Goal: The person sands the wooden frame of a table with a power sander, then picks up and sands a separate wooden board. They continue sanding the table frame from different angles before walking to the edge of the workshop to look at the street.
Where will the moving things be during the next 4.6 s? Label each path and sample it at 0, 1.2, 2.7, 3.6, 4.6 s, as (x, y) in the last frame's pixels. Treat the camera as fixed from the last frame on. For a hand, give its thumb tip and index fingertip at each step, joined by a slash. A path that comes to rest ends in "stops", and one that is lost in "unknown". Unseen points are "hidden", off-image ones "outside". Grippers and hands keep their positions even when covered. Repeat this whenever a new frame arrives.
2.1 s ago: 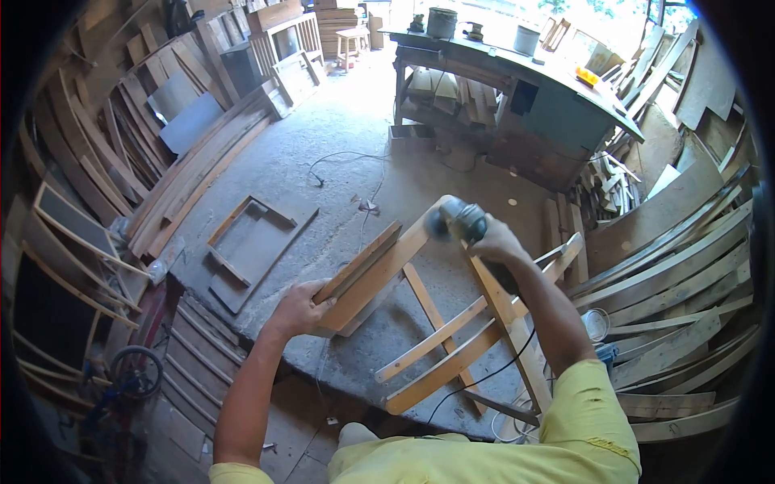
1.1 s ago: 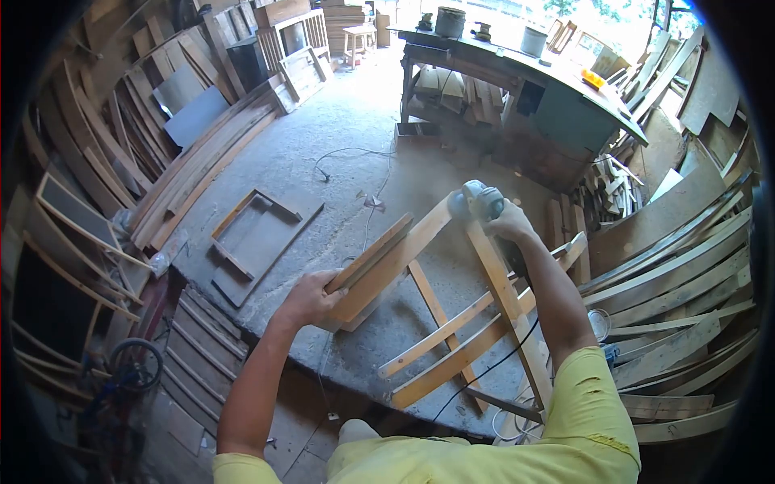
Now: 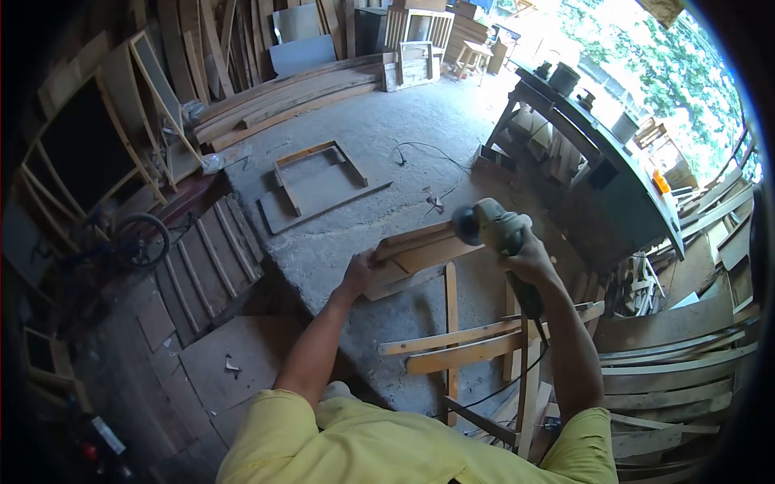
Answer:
teal and grey power sander: (505, 236) (442, 246) (458, 248) (524, 460) (449, 456)
left hand: (382, 265)/(382, 251) (381, 263)/(383, 252) (383, 265)/(385, 254) (335, 332)/(331, 317) (375, 248)/(378, 230)
right hand: (503, 259)/(515, 233) (455, 279)/(462, 244) (468, 279)/(477, 249) (526, 455)/(530, 445) (437, 458)/(453, 452)

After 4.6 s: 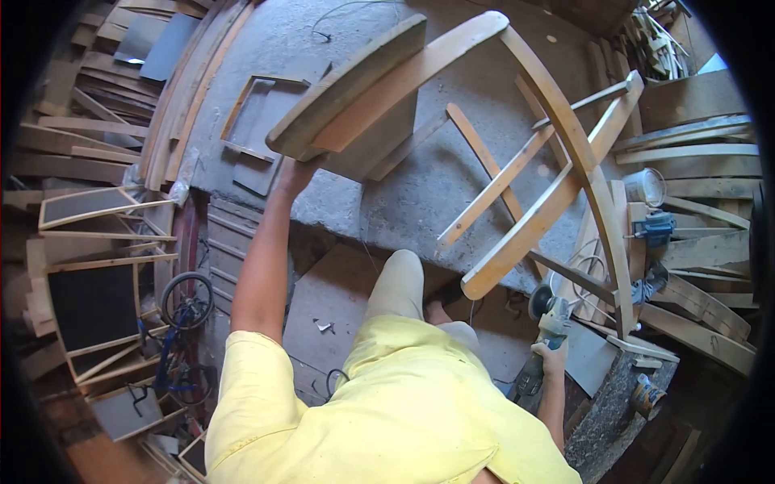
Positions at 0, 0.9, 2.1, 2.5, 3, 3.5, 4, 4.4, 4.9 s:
teal and grey power sander: (547, 336) (395, 200) (372, 162) (416, 145) (437, 132) (444, 123) (449, 133) (432, 145) (422, 148)
wooden table frame: (478, 157) (427, 120) (403, 118) (421, 115) (429, 106) (437, 101) (438, 104) (437, 107) (431, 112)
left hand: (328, 157)/(318, 136) (307, 116)/(311, 106) (298, 127)/(297, 108) (296, 126)/(293, 104) (292, 126)/(289, 104) (295, 126)/(293, 103) (297, 127)/(293, 103) (299, 125)/(293, 102) (304, 123)/(300, 102)
right hand: (535, 345)/(550, 327) (388, 218)/(406, 199) (382, 176)/(385, 158) (421, 162)/(427, 146) (434, 149)/(447, 138) (436, 135)/(454, 129) (440, 147)/(459, 140) (429, 161)/(444, 150) (420, 166)/(432, 153)

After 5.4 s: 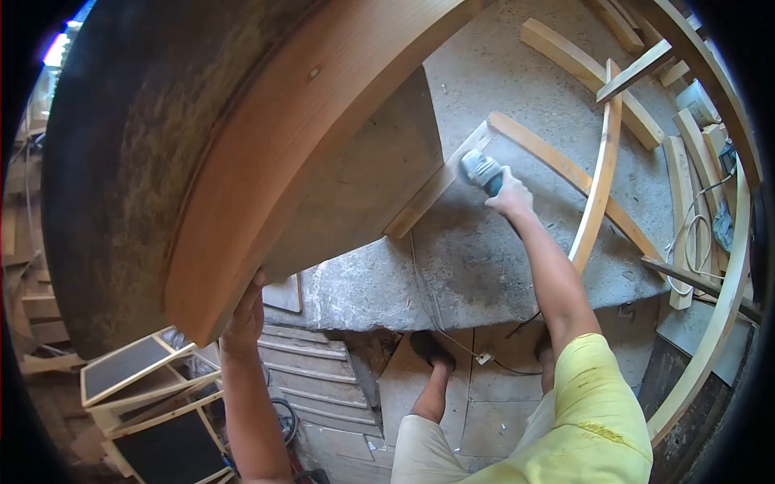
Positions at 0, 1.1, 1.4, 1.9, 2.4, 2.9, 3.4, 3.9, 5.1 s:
teal and grey power sander: (486, 174) (450, 209) (438, 216) (510, 195) (548, 406) (589, 424) (575, 293) (568, 186) (501, 126)
wooden table frame: (460, 145) (458, 143) (458, 142) (499, 142) (545, 143) (545, 143) (522, 141) (511, 122) (489, 117)
left hand: (260, 278)/(224, 239) (257, 281)/(227, 244) (249, 285)/(227, 246) (261, 275)/(248, 248) (310, 321)/(272, 283) outside unknown
right hand: (491, 203)/(501, 175) (460, 235)/(462, 210) (458, 236)/(455, 207) (495, 220)/(522, 201) (531, 409)/(551, 397) (589, 421)/(590, 413) (552, 304)/(577, 294) (550, 198)/(591, 195) (498, 152)/(523, 137)

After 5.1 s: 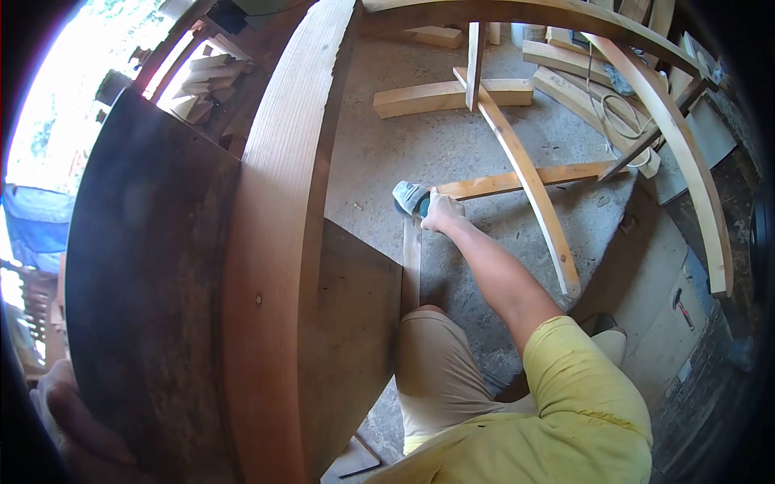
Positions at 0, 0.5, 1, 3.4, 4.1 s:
teal and grey power sander: (417, 202) (457, 200) (432, 189) (507, 195) (477, 194)
wooden table frame: (400, 206) (397, 210) (399, 201) hidden (478, 194)
right hand: (429, 223)/(438, 195) (465, 225)/(479, 195) (442, 212)/(454, 189) (502, 218)/(523, 195) (477, 221)/(495, 197)

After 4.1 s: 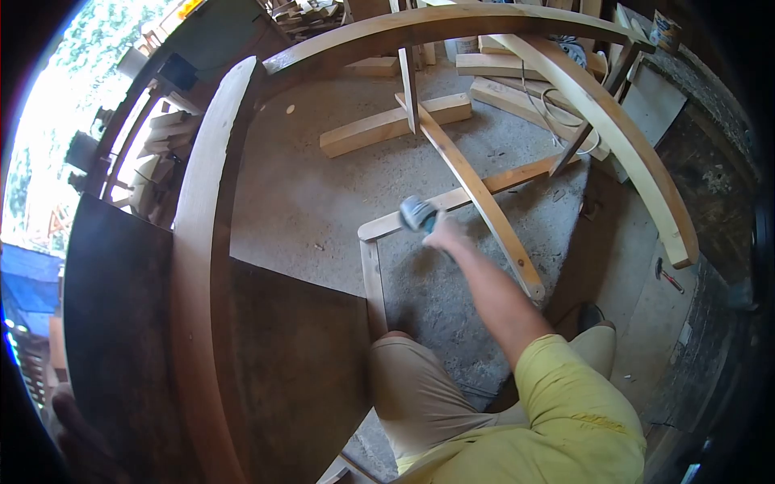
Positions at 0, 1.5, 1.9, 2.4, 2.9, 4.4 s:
teal and grey power sander: (423, 217) (586, 271) (607, 285) (576, 318) (559, 328) (397, 229)
wooden table frame: (363, 230) (454, 254) (391, 219) (369, 235) (353, 248) (334, 221)
right hand: (427, 243)/(441, 217) (578, 270)/(581, 265) (601, 284)/(604, 279) (591, 282)/(587, 274) (561, 289)/(562, 279) (394, 269)/(406, 229)

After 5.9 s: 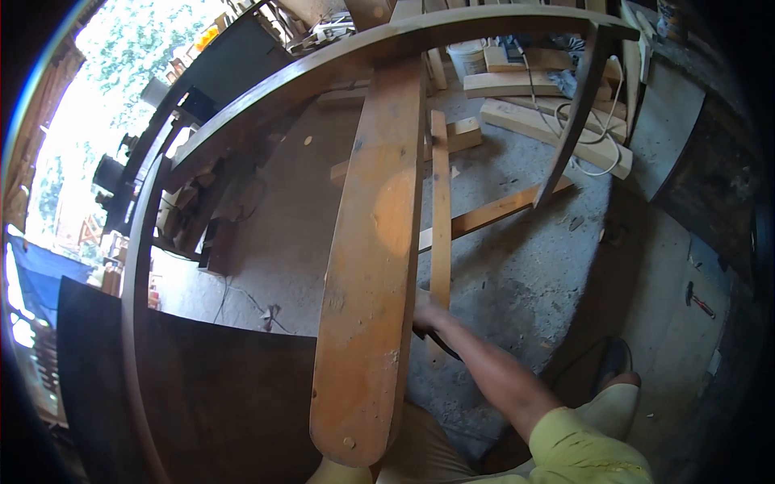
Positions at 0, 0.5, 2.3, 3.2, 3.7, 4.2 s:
teal and grey power sander: (474, 256) (531, 259) (528, 251) hidden hidden hidden
left hand: (400, 273)/(391, 279) (411, 291)/(414, 288) (428, 433)/(428, 420) unknown
right hand: (395, 317)/(402, 281) (515, 280)/(531, 257) (521, 270)/(534, 251) unknown

